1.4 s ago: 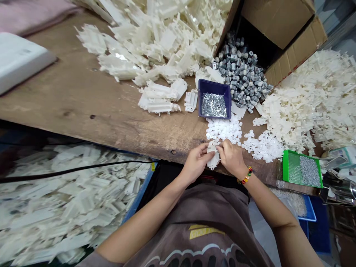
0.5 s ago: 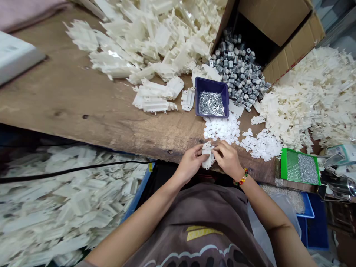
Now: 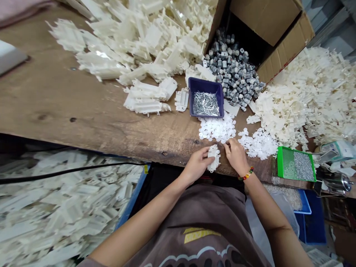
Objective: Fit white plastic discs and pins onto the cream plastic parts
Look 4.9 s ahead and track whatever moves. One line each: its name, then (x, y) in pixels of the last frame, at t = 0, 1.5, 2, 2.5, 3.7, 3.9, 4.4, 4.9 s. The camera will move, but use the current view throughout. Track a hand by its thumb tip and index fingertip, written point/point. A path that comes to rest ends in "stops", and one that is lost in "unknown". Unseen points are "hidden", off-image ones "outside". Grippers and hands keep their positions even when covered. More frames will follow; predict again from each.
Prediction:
cream plastic housing: (214, 158) (220, 156) (221, 150) (224, 143) (237, 157) (234, 152) stops
cream plastic cover: hidden hidden hidden hidden hidden (257, 116) (237, 150) (234, 150)
small grey metal cylinder: hidden hidden (246, 107) (236, 123) (240, 159) (238, 152) hidden hidden
left hand: (218, 158)/(217, 148) (223, 157)/(225, 142) (226, 151)/(226, 140) (230, 146)/(227, 137) (242, 156)/(240, 149) (240, 156)/(237, 143) (237, 155)/(236, 137) (236, 154)/(234, 136)
right hand: (226, 144)/(226, 146) (224, 143)/(225, 146) (242, 111)/(241, 110) (235, 124)/(232, 123) (256, 122)/(250, 121) (259, 119)/(257, 116) (241, 148)/(243, 147) (239, 149)/(240, 147)

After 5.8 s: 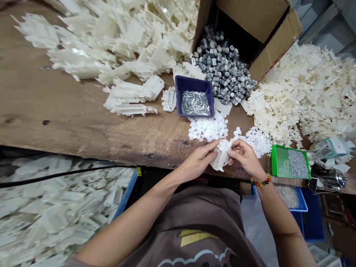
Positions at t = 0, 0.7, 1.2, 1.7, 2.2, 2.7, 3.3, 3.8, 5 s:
cream plastic housing: (220, 156) (217, 159) (204, 152) (206, 153) (170, 176) hidden hidden hidden hidden
cream plastic housing: (135, 110) (135, 110) (135, 110) (135, 110) (135, 110) (125, 118) (187, 149) (196, 149) (197, 152)
cream plastic cover: (221, 154) (218, 157) (205, 150) (207, 151) (172, 173) hidden hidden hidden hidden
left hand: (222, 155)/(228, 140) (221, 163)/(223, 145) (208, 158)/(211, 144) (210, 157)/(213, 145) (176, 175)/(185, 166) (107, 192)/(109, 169) (190, 145)/(194, 141) (201, 145)/(202, 143) (201, 149)/(203, 142)
right hand: (227, 152)/(230, 149) (221, 149)/(229, 155) (205, 151)/(211, 152) (211, 152)/(212, 152) (186, 136)/(186, 136) (146, 120)/(141, 121) (194, 104)/(192, 107) (192, 99)/(197, 102) (201, 138)/(202, 142)

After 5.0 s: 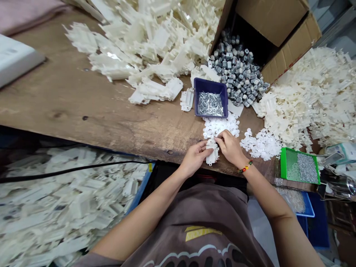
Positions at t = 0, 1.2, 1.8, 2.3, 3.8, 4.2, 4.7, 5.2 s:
cream plastic housing: (212, 151) (211, 153) (207, 153) (215, 157) (215, 158) (215, 159) (228, 162) (233, 161)
left hand: (216, 149)/(217, 142) (215, 151)/(216, 144) (212, 155)/(212, 144) (220, 159)/(219, 148) (221, 159)/(221, 148) (220, 160)/(221, 149) (233, 164)/(233, 154) (237, 162)/(237, 151)
right hand: (215, 138)/(217, 142) (217, 141)/(217, 147) (212, 146)/(212, 147) (226, 146)/(225, 148) (221, 150)/(221, 150) (220, 150)/(219, 150) (249, 151)/(247, 153) (245, 152)/(245, 151)

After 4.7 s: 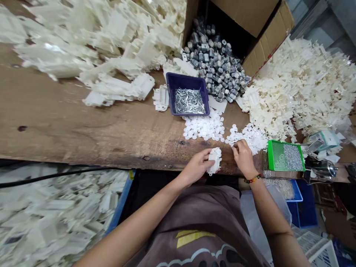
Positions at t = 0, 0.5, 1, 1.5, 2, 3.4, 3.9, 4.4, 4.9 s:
cream plastic housing: (214, 161) (219, 159) (217, 158) (219, 156) (213, 139) (220, 144) (217, 144) (214, 149) (213, 150)
cream plastic cover: hidden hidden hidden hidden hidden (221, 140) (217, 141) (214, 148) (213, 147)
small grey metal cylinder: hidden hidden hidden (223, 97) (230, 107) hidden hidden hidden hidden
left hand: (219, 162)/(219, 152) (223, 160)/(223, 148) (220, 159)/(225, 148) (223, 157)/(224, 146) (219, 141)/(217, 129) (224, 147)/(224, 132) (217, 146)/(215, 129) (216, 154)/(215, 134) (215, 154)/(215, 134)
right hand: (236, 147)/(234, 149) (232, 148)/(232, 147) (221, 151)/(217, 153) (224, 102)/(222, 100) (228, 111)/(227, 110) (225, 143)/(222, 139) (217, 145)/(216, 140) (219, 148)/(215, 145) (215, 152)/(212, 148)

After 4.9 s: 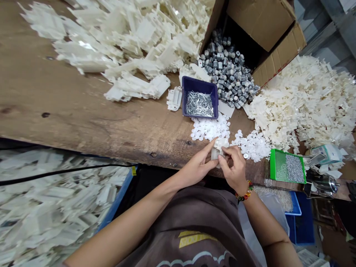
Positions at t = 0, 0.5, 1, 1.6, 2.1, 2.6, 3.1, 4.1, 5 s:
cream plastic housing: (219, 154) (218, 159) (218, 156) (210, 152) (204, 151) (200, 149) (199, 150) (199, 153) (198, 148)
cream plastic cover: (219, 151) (219, 156) (219, 154) (211, 149) (204, 149) (201, 147) (200, 149) (200, 150) (198, 145)
left hand: (220, 158)/(221, 138) (221, 163)/(225, 146) (222, 166)/(225, 145) (211, 164)/(215, 141) (201, 161)/(208, 141) (201, 162)/(204, 144) (199, 164)/(201, 144) (199, 162)/(204, 141) (201, 155)/(203, 139)
right hand: (220, 156)/(218, 152) (223, 154)/(221, 153) (222, 153)/(225, 157) (207, 151)/(213, 156) (195, 154)/(208, 148) (193, 147)/(203, 146) (196, 147)/(199, 146) (201, 148)/(203, 151) (198, 149)/(204, 148)

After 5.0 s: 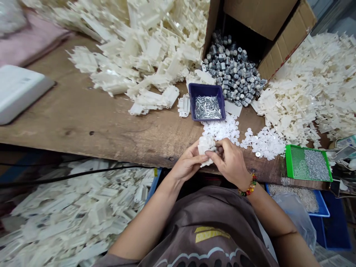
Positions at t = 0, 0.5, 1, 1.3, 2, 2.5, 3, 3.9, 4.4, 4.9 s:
cream plastic housing: (207, 150) (192, 157) hidden hidden hidden hidden hidden hidden hidden hidden
cream plastic housing: (184, 105) (184, 105) (180, 98) (150, 135) (205, 153) (208, 154) stops
cream plastic cover: (207, 147) (192, 155) hidden hidden hidden hidden hidden hidden hidden hidden
left hand: (210, 156)/(212, 140) (196, 163)/(197, 146) (85, 218)/(79, 212) (159, 182)/(153, 160) (208, 147)/(210, 145) (212, 149)/(214, 148) (212, 149)/(213, 145) stops
right hand: (207, 151)/(214, 149) (195, 157)/(197, 158) (168, 103)/(167, 108) (150, 128)/(158, 133) (206, 106)/(204, 108) (203, 108)/(203, 110) (208, 104)/(208, 104) (212, 141)/(213, 141) (212, 143)/(214, 145) (213, 145)/(213, 147)

